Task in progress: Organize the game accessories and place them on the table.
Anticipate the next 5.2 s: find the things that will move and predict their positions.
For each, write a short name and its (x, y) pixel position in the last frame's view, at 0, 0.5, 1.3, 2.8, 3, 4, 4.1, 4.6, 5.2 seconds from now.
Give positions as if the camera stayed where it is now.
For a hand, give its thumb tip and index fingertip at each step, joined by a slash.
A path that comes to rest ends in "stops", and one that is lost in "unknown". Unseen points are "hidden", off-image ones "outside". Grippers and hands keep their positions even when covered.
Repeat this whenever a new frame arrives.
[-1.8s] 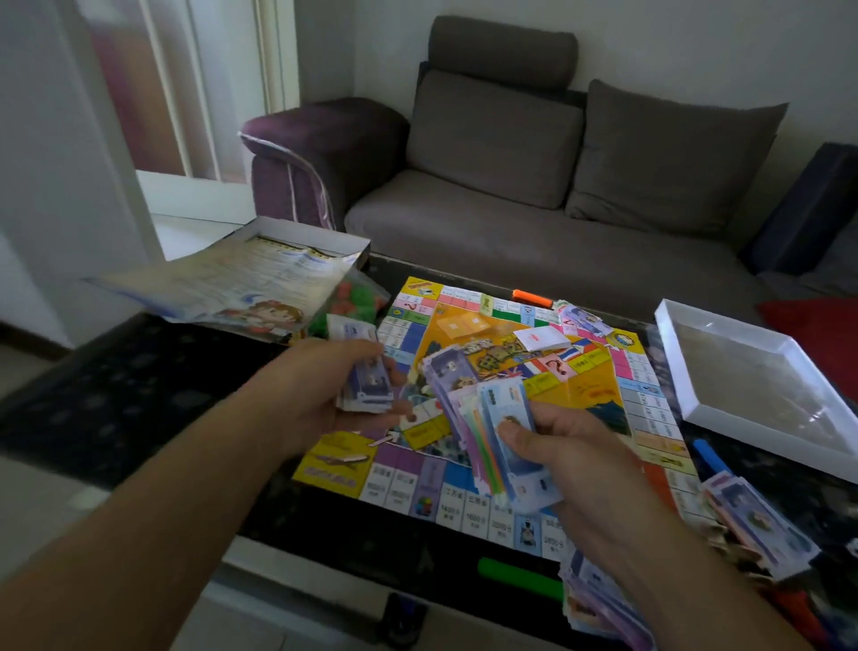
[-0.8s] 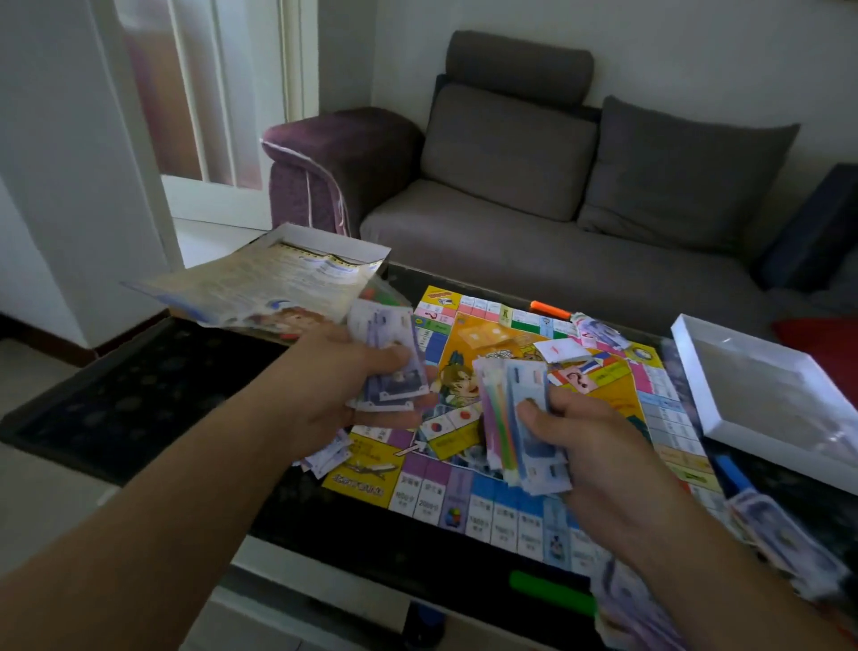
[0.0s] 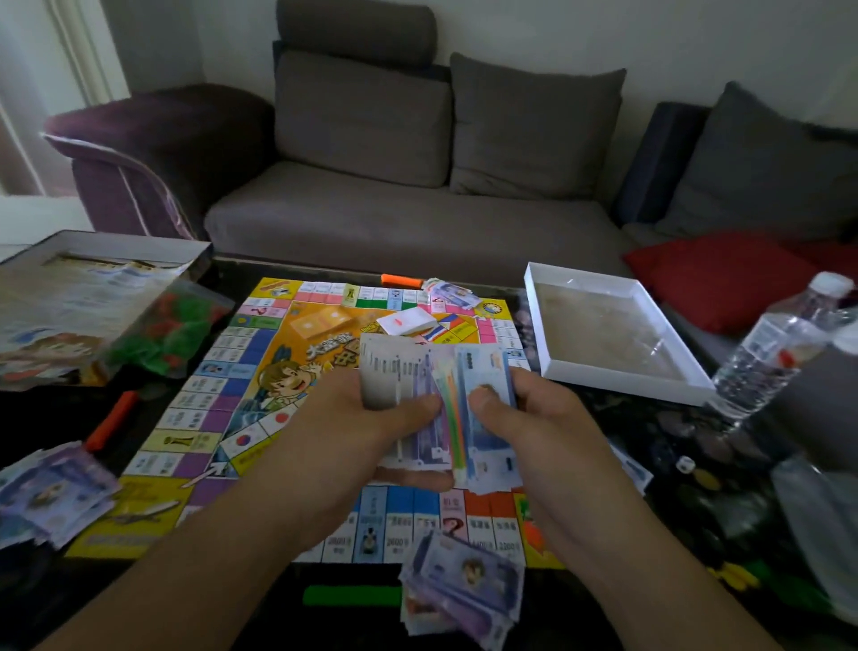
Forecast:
multicolored play money stack: (480, 416) (481, 415) (465, 434) (522, 582) (521, 580) (502, 459) (504, 457) (504, 456) (501, 466)
gray play money stack: (399, 400) (377, 405) (364, 411) (343, 406) (346, 408) (409, 447) (404, 444) stops
gray play banknotes: hidden hidden (416, 384) (443, 551) (442, 551) (461, 583) stops
left hand: (437, 399)/(445, 380) (409, 404)/(419, 388) (411, 411)/(417, 401) (371, 398)/(377, 388) (373, 400)/(379, 390) (436, 444)/(452, 435) (436, 441)/(447, 428) (428, 432)/(444, 433) (437, 441)/(448, 434)
right hand: (476, 387)/(453, 374) (488, 390)/(467, 382) (469, 418)/(445, 399) (495, 557)/(488, 568) (495, 556)/(489, 570) (505, 436)/(479, 428) (504, 435)/(478, 424) (507, 438)/(481, 422) (507, 449)/(477, 430)

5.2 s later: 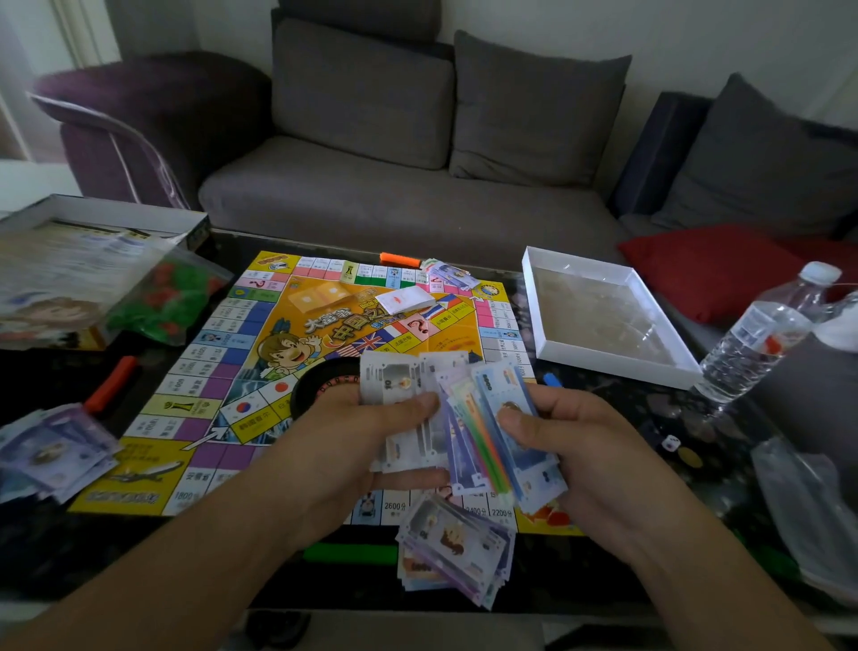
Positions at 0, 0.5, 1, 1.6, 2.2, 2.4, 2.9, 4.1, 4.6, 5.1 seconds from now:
multicolored play money stack: (499, 432) (612, 407) (643, 442) (473, 436) (470, 443) (468, 446) (486, 435) (488, 393) (473, 281) (476, 294)
gray play money stack: (402, 409) (392, 407) (396, 412) (396, 400) (381, 403) (382, 408) (374, 405) (357, 391) (347, 337) (344, 337)
gray play banknotes: (449, 372) (560, 344) (585, 430) hidden hidden hidden hidden hidden hidden hidden
gray play banknotes: hidden hidden hidden hidden hidden hidden (435, 363) (422, 333) (447, 264) (445, 275)
left hand: (438, 406)/(448, 401) (423, 397)/(434, 403) (411, 398)/(427, 402) (416, 378)/(439, 388) (413, 382)/(425, 389) (410, 384)/(433, 392) (418, 388)/(426, 399) (384, 366)/(401, 379) (363, 314)/(381, 336) (367, 332)/(376, 341)
right hand: (505, 415)/(476, 398) (601, 391)/(578, 387) (640, 432)/(634, 441) (476, 415)/(449, 397) (474, 421)/(448, 404) (468, 427)/(445, 407) (486, 415)/(461, 395) (489, 377)/(468, 370) (472, 280)/(464, 287) (477, 287)/(467, 289)

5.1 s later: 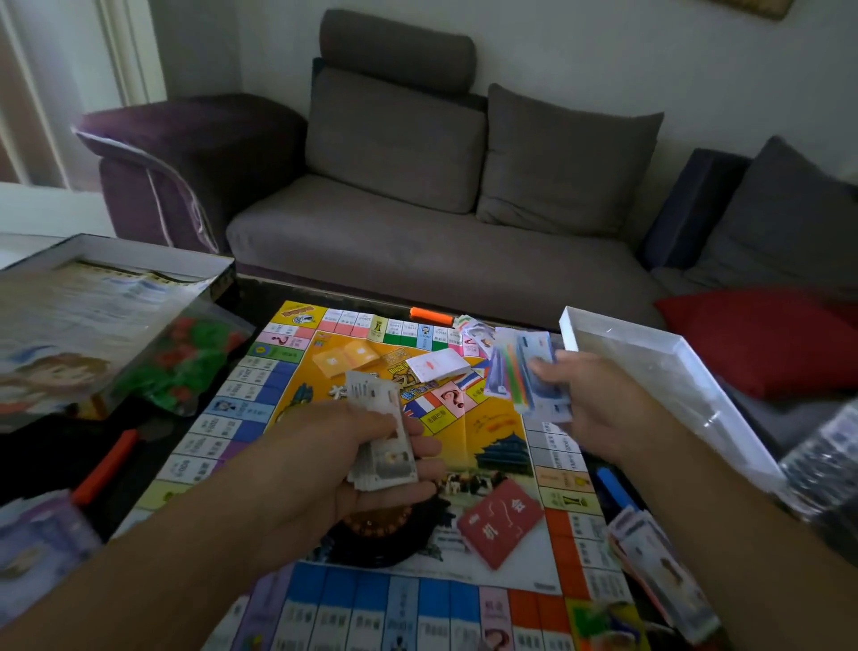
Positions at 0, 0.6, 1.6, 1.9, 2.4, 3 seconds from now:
multicolored play money stack: (527, 375) (479, 514) (451, 577) (418, 594) (287, 605) (114, 610)
gray play money stack: (381, 432) (370, 522) (318, 520) (305, 533) (86, 494) outside
gray play banknotes: hidden hidden (395, 461) (364, 460) (248, 468) (58, 536)
left hand: (409, 430)/(416, 436) (385, 504)/(415, 511) (362, 493)/(370, 494) (354, 499)/(373, 518) (123, 472)/(144, 489) outside
right hand: (529, 368)/(516, 367) (482, 482)/(461, 465) (445, 546)/(418, 502) (416, 567)/(387, 514) (287, 578)/(257, 540) (100, 572)/(82, 586)

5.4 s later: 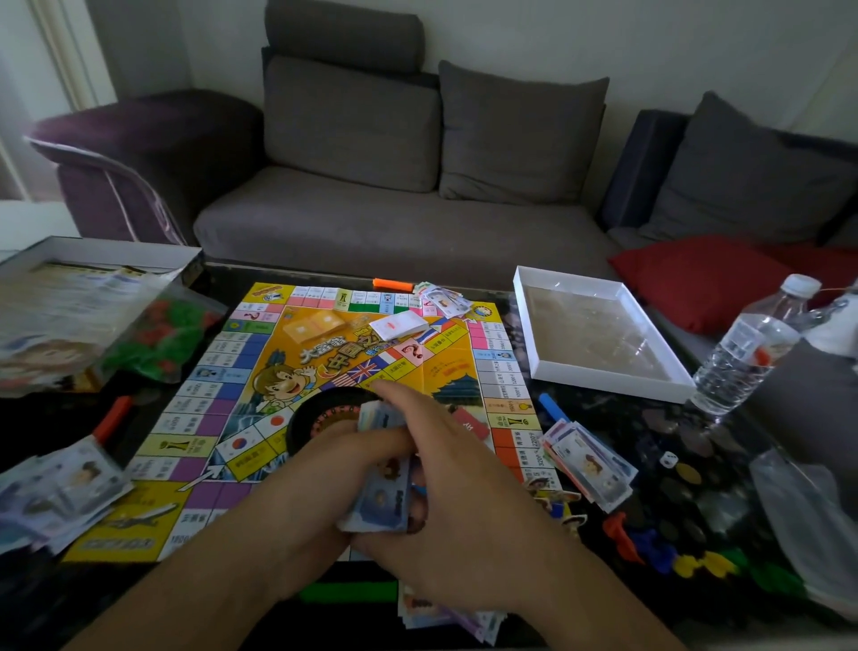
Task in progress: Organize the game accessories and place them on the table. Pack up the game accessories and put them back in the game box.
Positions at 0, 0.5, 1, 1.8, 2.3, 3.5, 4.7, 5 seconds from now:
multicolored play money stack: (379, 477) (383, 452) (306, 373) (296, 374) stops
colorful plastic pawns: (684, 558) (684, 558) hidden hidden hidden hidden (703, 563) (687, 571)
right hand: (338, 540)/(365, 374) (362, 515)/(402, 430) (258, 415)/(313, 371) (310, 320)/(326, 354) (423, 377)/(423, 410) (662, 536)/(662, 564) (756, 539)/(722, 509) (656, 559)/(648, 528)

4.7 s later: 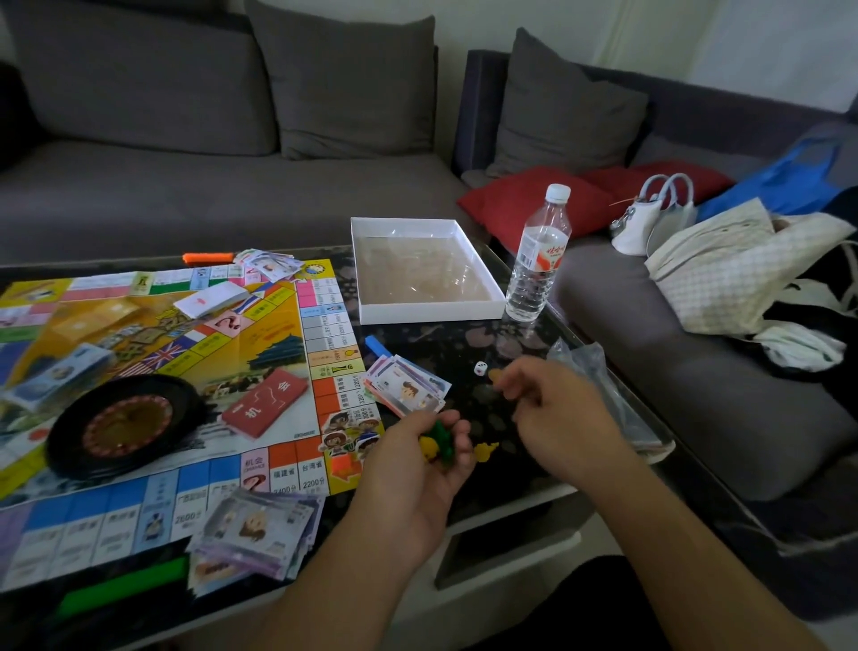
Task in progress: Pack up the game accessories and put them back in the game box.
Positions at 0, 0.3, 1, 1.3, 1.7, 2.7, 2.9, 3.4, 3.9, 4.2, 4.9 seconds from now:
colorful plastic pawns: (442, 444) (425, 455) (439, 463) (421, 482) (409, 498) (435, 472) (432, 473) (437, 476) (445, 468) (439, 416) (372, 286)
gold coin: (495, 376) (495, 376) (495, 376) (495, 376) (495, 376) hidden hidden (477, 364) (479, 337) hidden hidden
left hand: (448, 413)/(463, 418) (432, 425)/(447, 433) (428, 429)/(452, 412) (418, 453)/(442, 451) (394, 461)/(437, 465) (440, 437)/(454, 441) (438, 437)/(453, 441) (437, 440)/(455, 445) (436, 419)/(460, 429) (444, 379)/(456, 375) (375, 270)/(385, 264)
right hand: (523, 414)/(492, 397) (452, 455)/(443, 431) (446, 432)/(427, 414) (469, 420)/(440, 400) (440, 448)/(427, 439) (482, 379)/(500, 383) (496, 380)/(506, 375) (470, 371)/(465, 353) (472, 352)/(469, 344) (437, 392)/(429, 366) (445, 317)/(436, 303)

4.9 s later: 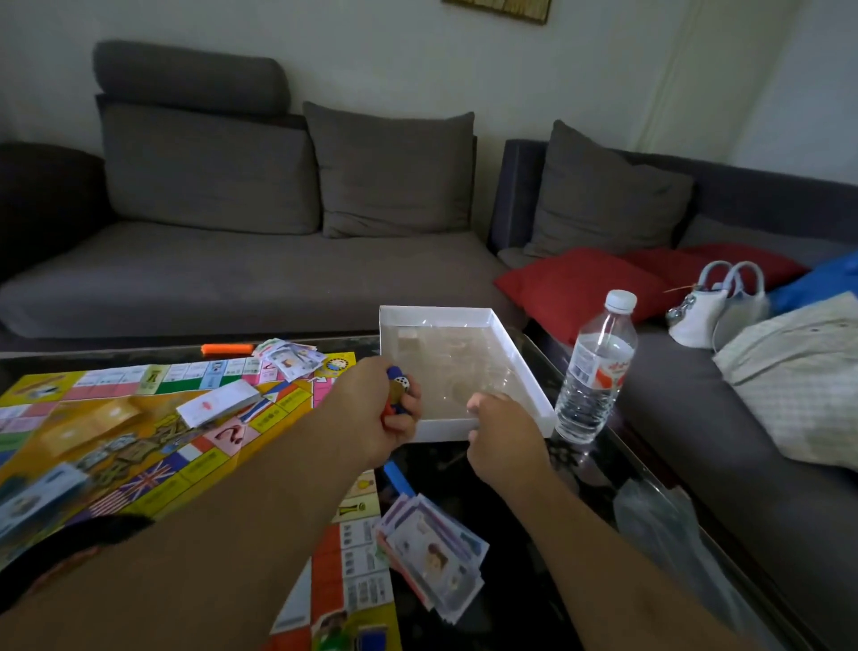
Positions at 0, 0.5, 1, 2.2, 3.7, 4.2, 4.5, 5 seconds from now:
colorful plastic pawns: (397, 395) (408, 337) (398, 351) stops
bag of green and red houses: hidden hidden hidden outside (419, 377) (446, 344) (447, 342) (453, 349)
left hand: (399, 388)/(411, 381) (398, 312)/(409, 312) (405, 325)/(414, 327) outside (425, 391)/(429, 379) (424, 388)/(427, 365) (427, 394)/(431, 375) (356, 392)/(372, 376)
right hand: (480, 437)/(470, 418) (475, 446)/(470, 428) (485, 448)/(470, 416) (127, 519)/(67, 532) (409, 417)/(410, 369) (443, 349)/(452, 320) (431, 350)/(445, 331) (407, 391)/(393, 381)

